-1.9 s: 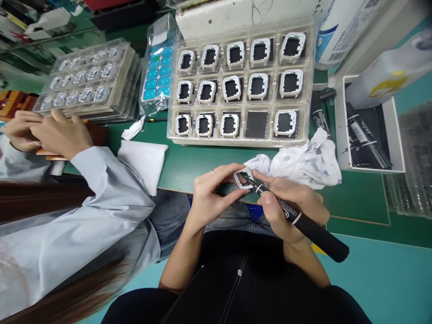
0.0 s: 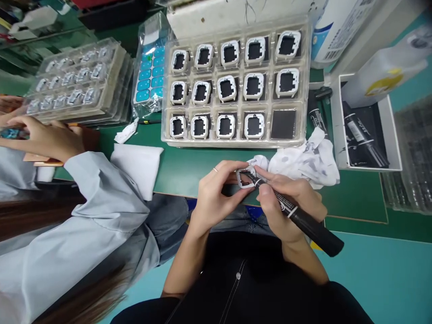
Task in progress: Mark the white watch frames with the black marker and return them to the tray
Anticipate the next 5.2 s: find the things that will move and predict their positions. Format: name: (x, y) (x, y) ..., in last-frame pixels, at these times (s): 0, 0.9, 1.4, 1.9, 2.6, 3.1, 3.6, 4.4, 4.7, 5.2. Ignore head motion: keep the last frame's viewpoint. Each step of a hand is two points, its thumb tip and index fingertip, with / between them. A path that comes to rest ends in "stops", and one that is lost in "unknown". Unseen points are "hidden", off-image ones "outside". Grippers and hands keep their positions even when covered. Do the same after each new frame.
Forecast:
black marker: (299, 217) (289, 220) (289, 221) (299, 221) (302, 229) (302, 229) (309, 219) (309, 218) (313, 223) (300, 218)
white watch frame: (246, 177) (247, 178) (247, 178) (246, 178) (244, 177) (245, 177) (282, 118) (283, 125) stops
white watch frame: (178, 92) (178, 92) (178, 92) (178, 92) (178, 92) (178, 92) (178, 92) (177, 85) (219, 159) (250, 176)
left hand: (255, 185)/(250, 167) (249, 183)/(249, 169) (252, 185)/(248, 169) (255, 188)/(249, 169) (254, 188)/(246, 167) (259, 194)/(249, 168) (284, 141)/(290, 110) (190, 90)/(169, 89) (232, 159)/(217, 146) (262, 186)/(251, 166)
right hand: (256, 184)/(261, 189) (253, 184)/(250, 191) (253, 185)/(253, 192) (258, 184)/(262, 193) (261, 191)/(261, 199) (263, 197)/(265, 205) (273, 187)/(281, 193) (270, 186)/(281, 190) (273, 188)/(287, 192) (262, 184)/(267, 190)

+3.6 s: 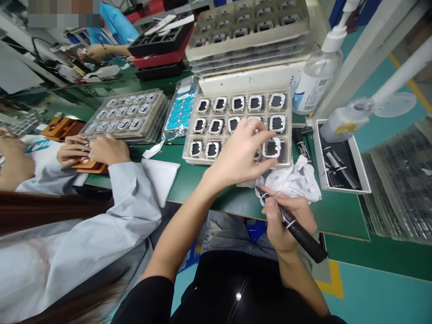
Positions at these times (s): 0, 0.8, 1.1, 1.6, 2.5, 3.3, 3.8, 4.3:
black marker: (292, 225) (293, 225) (295, 228) (284, 222) (274, 222) (285, 222) (286, 227) (286, 222)
white watch frame: (199, 125) (199, 122) (225, 173) (248, 189) stops
left hand: (274, 164)/(277, 142) (207, 124)/(193, 123) (234, 174)/(224, 164) (258, 200)/(249, 182) (252, 195)/(252, 184) (257, 200)/(249, 184) (259, 207)/(246, 184) (260, 203)/(249, 183)
right hand: (265, 198)/(271, 203) (264, 198)/(271, 201) (265, 200)/(276, 202) (257, 195)/(260, 199) (252, 195)/(251, 198) (257, 195)/(259, 201) (259, 201)/(258, 211) (256, 197)/(260, 200)

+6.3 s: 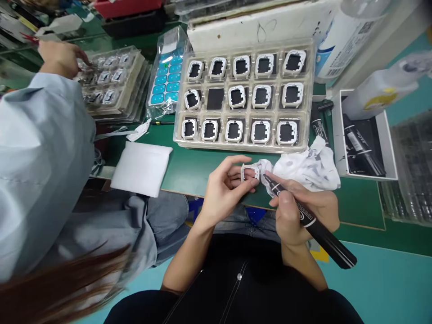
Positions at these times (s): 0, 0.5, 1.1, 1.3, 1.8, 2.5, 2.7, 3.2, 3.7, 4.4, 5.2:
black marker: (311, 224) (300, 215) (295, 214) (289, 216) (289, 216) (307, 221) (308, 224) (307, 227) (308, 225) (309, 223) (305, 221)
white watch frame: (250, 175) (254, 178) (254, 179) (254, 179) (254, 179) (252, 180) (251, 179) (250, 178) (217, 106) (216, 102) (215, 99)
white watch frame: (237, 97) (237, 97) (237, 97) (237, 97) (237, 97) (237, 97) (237, 97) (237, 97) (237, 97) (237, 97) (252, 173)
left hand: (262, 180)/(252, 163) (266, 189)/(255, 169) (262, 185)/(259, 170) (262, 186)/(257, 170) (261, 186)/(259, 171) (267, 191)/(253, 171) (265, 193)/(252, 170) (261, 193)/(250, 170) (233, 121)/(218, 95) (240, 102)/(234, 90) (271, 178)/(261, 174)
right hand: (274, 191)/(272, 193) (265, 185)/(268, 190) (263, 182)/(266, 187) (261, 184)/(260, 188) (262, 184)/(262, 188) (268, 190)/(267, 198) (266, 194)/(265, 199) (267, 198)/(273, 197) unknown

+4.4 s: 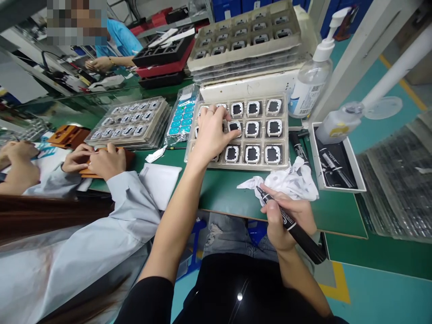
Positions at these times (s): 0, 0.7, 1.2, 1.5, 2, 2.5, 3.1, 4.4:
black marker: (292, 226) (287, 224) (282, 219) (281, 219) (279, 221) (280, 221) (285, 220) (287, 222)
white watch frame: (234, 129) (245, 186) stops
left hand: (236, 132)/(231, 124) (260, 189)/(253, 187) (260, 189)/(253, 195) (258, 189)/(253, 197) (260, 191)/(251, 199) (259, 192)/(253, 196) (264, 191)/(252, 192) (265, 190)/(252, 193)
right hand: (265, 202)/(273, 203) (258, 198)/(259, 204) (256, 195)/(260, 195) (256, 195)/(259, 195) (256, 196)/(258, 195) (256, 194)/(259, 197) stops

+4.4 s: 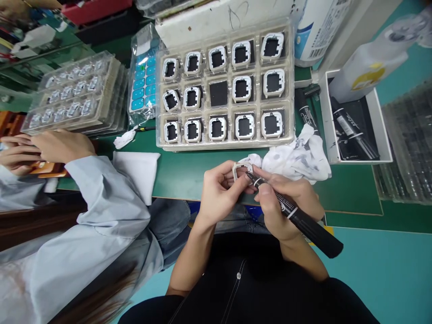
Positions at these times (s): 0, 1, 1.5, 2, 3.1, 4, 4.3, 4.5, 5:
black marker: (296, 215) (305, 221) (301, 213) (304, 218) (301, 219) (278, 217) (279, 218) (282, 215) (292, 213)
white watch frame: (242, 173) (211, 92) hidden hidden (216, 93) stops
white watch frame: (242, 88) (242, 88) (242, 88) (247, 83) (227, 168) (240, 174) stops
left hand: (265, 174)/(249, 177) (225, 101)/(212, 103) (231, 78)/(223, 88) (226, 75)/(233, 82) (247, 169)/(241, 169) (250, 177)/(242, 192) (248, 175)/(243, 189) (249, 176)/(243, 188) (256, 178)/(247, 180)
right hand: (256, 184)/(260, 187) (268, 188)/(280, 193) (275, 182)/(276, 188) (272, 185)/(275, 192) (262, 189)/(260, 188) (247, 182)/(246, 185) (246, 182)/(246, 189) (249, 184)/(247, 190) (251, 184)/(255, 188)

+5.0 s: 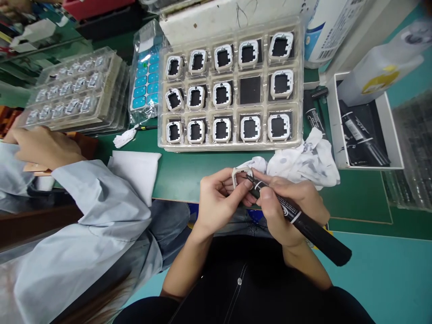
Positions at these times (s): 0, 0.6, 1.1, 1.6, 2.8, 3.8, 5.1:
black marker: (301, 221) (302, 228) (296, 223) (311, 225) (306, 223) (312, 223) (285, 219)
white watch frame: (242, 177) (243, 177) (243, 178) (233, 158) hidden (251, 87) (251, 87)
white watch frame: (282, 84) (282, 84) (282, 84) (282, 84) (287, 83) (243, 169) (248, 173)
left hand: (261, 183)/(252, 184) (262, 179)/(253, 179) (259, 185)/(250, 183) (246, 158)/(243, 163) (268, 81)/(277, 80) (266, 172)/(249, 166) (253, 178)/(248, 187)
right hand: (257, 189)/(262, 194) (257, 193)/(262, 200) (253, 190)/(262, 192) (273, 190)/(274, 198) (276, 189)/(281, 195) (271, 191)/(281, 194) (253, 184)/(255, 189)

